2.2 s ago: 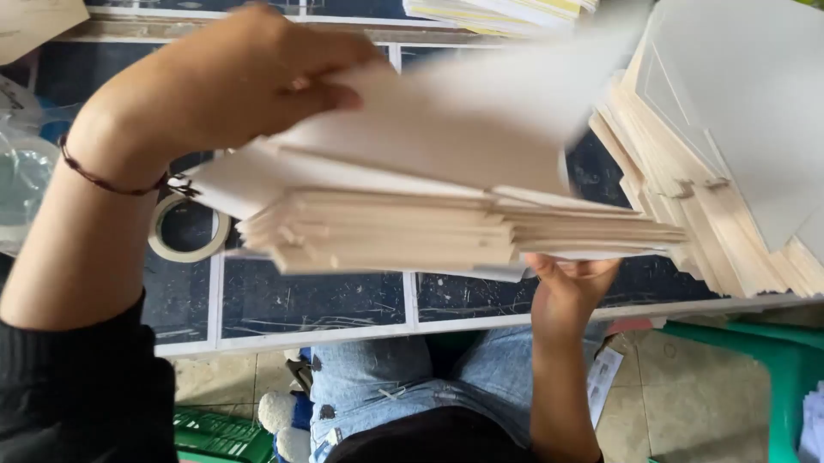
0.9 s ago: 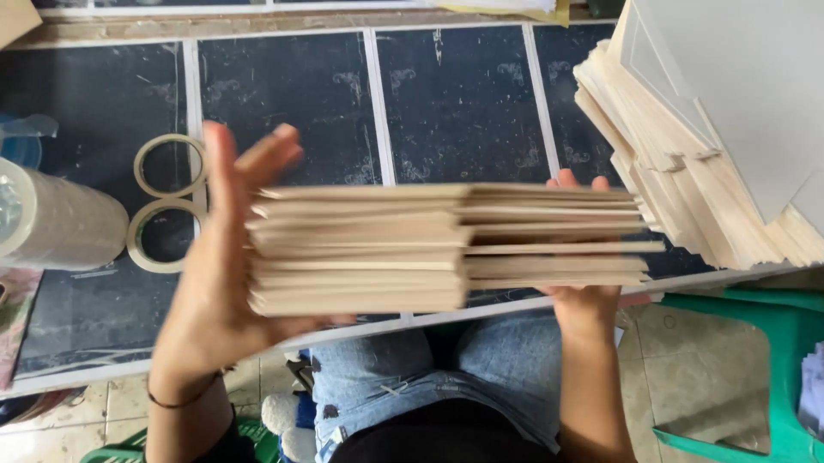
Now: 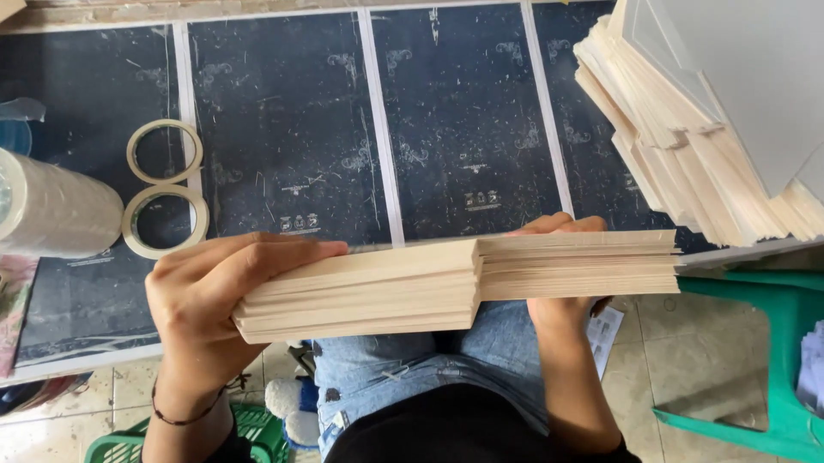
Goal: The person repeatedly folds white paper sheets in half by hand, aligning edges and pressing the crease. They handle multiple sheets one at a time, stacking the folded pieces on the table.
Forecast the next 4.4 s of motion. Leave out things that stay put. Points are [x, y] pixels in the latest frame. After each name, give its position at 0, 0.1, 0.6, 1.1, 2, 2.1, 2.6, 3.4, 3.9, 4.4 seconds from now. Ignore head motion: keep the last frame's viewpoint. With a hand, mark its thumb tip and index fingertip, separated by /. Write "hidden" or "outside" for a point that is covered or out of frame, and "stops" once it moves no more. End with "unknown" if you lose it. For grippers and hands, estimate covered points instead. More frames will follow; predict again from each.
stack of cream paper sheets: [457, 280] [451, 273] [453, 259] [464, 246] [442, 257] [440, 255] [419, 211] [425, 214] [430, 217] [432, 210]
left hand: [314, 256]/[329, 251] [338, 263]/[336, 241] [342, 286]/[343, 224] [351, 258]/[352, 200] [314, 282]/[292, 215] [309, 270]/[279, 206] [310, 177]/[184, 116] [426, 267]/[429, 235] [422, 270]/[426, 238] [343, 241]/[322, 201]
right hand: [545, 252]/[559, 243] [519, 248]/[532, 239] [713, 371]/outside [489, 342]/[595, 164] [513, 244]/[523, 198] [511, 235]/[523, 212] [511, 190]/[523, 144] [503, 210]/[518, 200] [533, 174]/[516, 201] [411, 240]/[396, 190]

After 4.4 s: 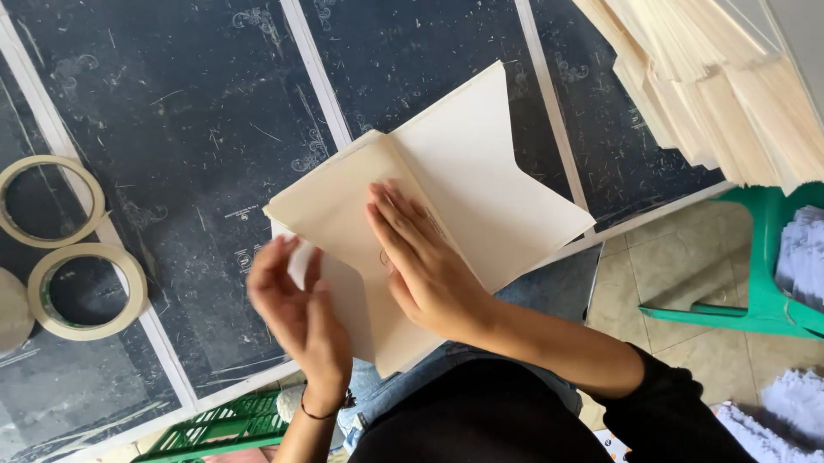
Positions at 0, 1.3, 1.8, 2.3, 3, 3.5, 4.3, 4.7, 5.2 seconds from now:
stack of cream paper sheets: [418, 225] [408, 244] [408, 235] [396, 241] [392, 253] [400, 244] [373, 262] [380, 261] [383, 254]
left hand: [317, 288]/[277, 249] [411, 294]/[415, 251] [348, 303]/[321, 262] [444, 280]/[447, 231] [418, 292]/[423, 253] [332, 324]/[286, 275] [417, 309]/[418, 263] [415, 308]/[418, 264] [345, 321]/[301, 279]
right hand: [398, 257]/[369, 209] [489, 180]/[477, 164] [382, 260]/[360, 212] [500, 200]/[520, 174] [473, 197]/[476, 177] [358, 288]/[370, 204] [497, 196]/[517, 174] [519, 180]/[496, 187] [374, 265]/[363, 208]

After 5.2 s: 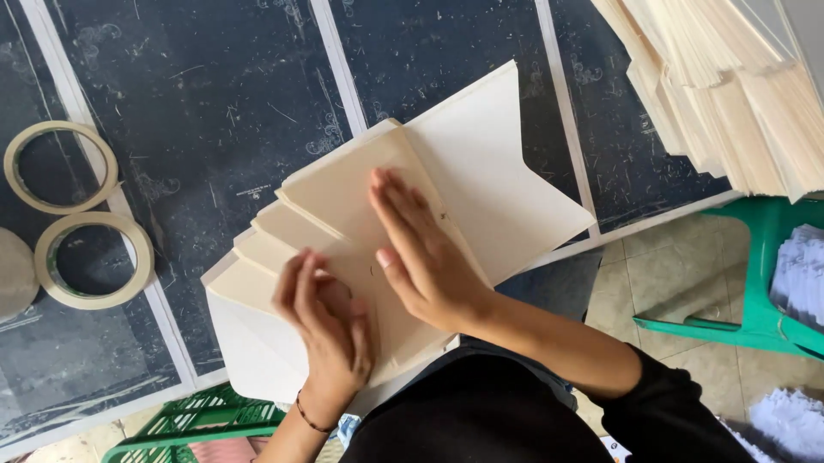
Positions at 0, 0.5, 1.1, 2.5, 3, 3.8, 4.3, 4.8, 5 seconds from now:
stack of cream paper sheets: [393, 238] [414, 208] [428, 199] [452, 198] [515, 193] [494, 153] [494, 153] [415, 220] [416, 218]
bundle of creased white paper sheets: hidden hidden hidden hidden [396, 210] [409, 232] outside [235, 41] [235, 41]
left hand: [351, 303]/[310, 258] [433, 300]/[430, 234] [408, 279]/[425, 238] unknown
right hand: [382, 248]/[376, 191] [495, 206]/[521, 166] [497, 191]/[518, 175] [392, 252]/[393, 190] [532, 235]/[483, 215] [496, 278]/[517, 235] [483, 50]/outside [509, 198]/[524, 171] [509, 197]/[525, 176]

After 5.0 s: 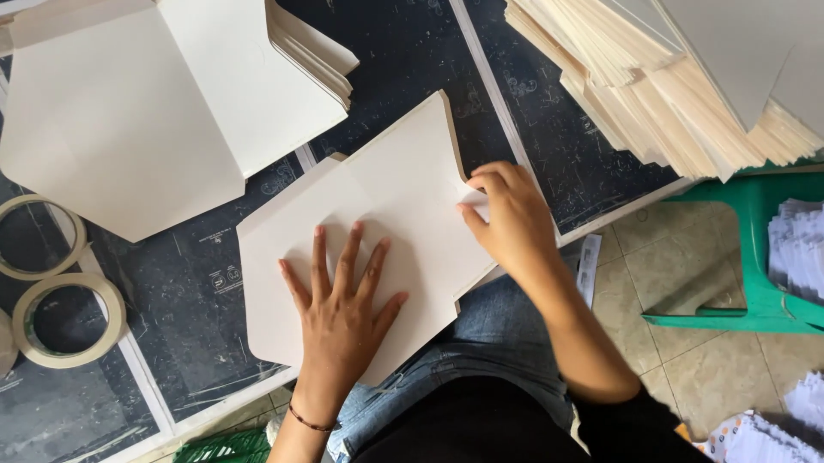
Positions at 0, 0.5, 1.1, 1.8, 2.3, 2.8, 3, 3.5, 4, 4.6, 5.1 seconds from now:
stack of cream paper sheets: [373, 238] [368, 244] [370, 241] [367, 245] [374, 247] [373, 237] [371, 242] [372, 250] stops
left hand: [405, 294]/[387, 240] [404, 294]/[355, 244] [402, 288]/[372, 229] [402, 299]/[382, 245] [398, 301]/[379, 247] [345, 304]/[350, 275] [277, 290]/[246, 261] [332, 311]/[383, 247] [367, 313]/[392, 280] [368, 310]/[381, 280] [335, 306]/[338, 253]
right hand: [463, 207]/[473, 185] [391, 228]/[379, 189] [415, 230]/[404, 206] [450, 215]/[473, 197] [478, 183]/[466, 209] [361, 269]/[339, 216] [354, 287]/[323, 233] [453, 219]/[470, 188] [455, 213]/[481, 193] [392, 225]/[379, 183] [347, 269]/[333, 222]

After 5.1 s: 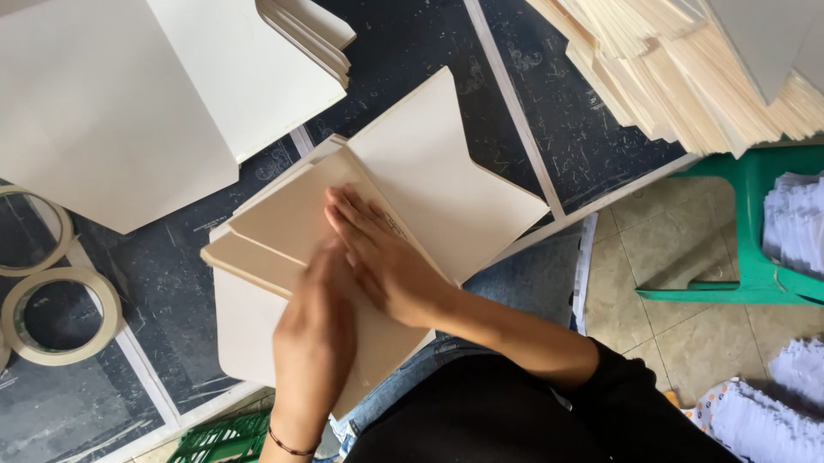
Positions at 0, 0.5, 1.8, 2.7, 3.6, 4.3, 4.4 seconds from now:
stack of cream paper sheets: [367, 238] [364, 244] [357, 239] [348, 259] [350, 245] [350, 259] [351, 256]
left hand: [338, 296]/[339, 241] [375, 285]/[399, 239] [309, 291]/[257, 254] [366, 310]/[384, 263] [351, 314]/[356, 300] [386, 293]/[404, 234] [389, 285]/[406, 233]
right hand: [349, 257]/[332, 208] [457, 201]/[481, 171] [356, 253]/[331, 204] [463, 194]/[485, 176] [349, 262]/[333, 206] [464, 197]/[484, 159] [463, 198]/[481, 165]

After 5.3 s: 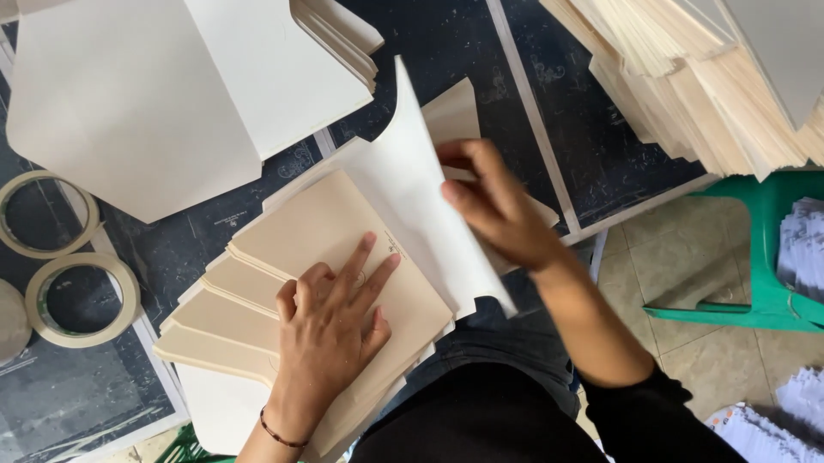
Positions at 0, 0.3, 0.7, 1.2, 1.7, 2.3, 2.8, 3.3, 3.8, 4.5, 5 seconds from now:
left hand: [379, 306]/[394, 256] [378, 308]/[380, 276] [378, 302]/[374, 250] [411, 295]/[418, 241] [378, 311]/[390, 265] [372, 316]/[369, 269] [392, 328]/[394, 255] [402, 303]/[404, 241] [382, 324]/[381, 262] [378, 315]/[365, 263] [392, 313]/[405, 251]
right hand: [442, 190]/[428, 162] [362, 261]/[372, 185] [378, 249]/[370, 191] [467, 208]/[493, 175] [503, 188]/[494, 176] [367, 262]/[371, 192] [432, 215]/[431, 174] [470, 202]/[492, 176] [485, 193]/[502, 173] [371, 252]/[367, 191] [446, 204]/[431, 174]

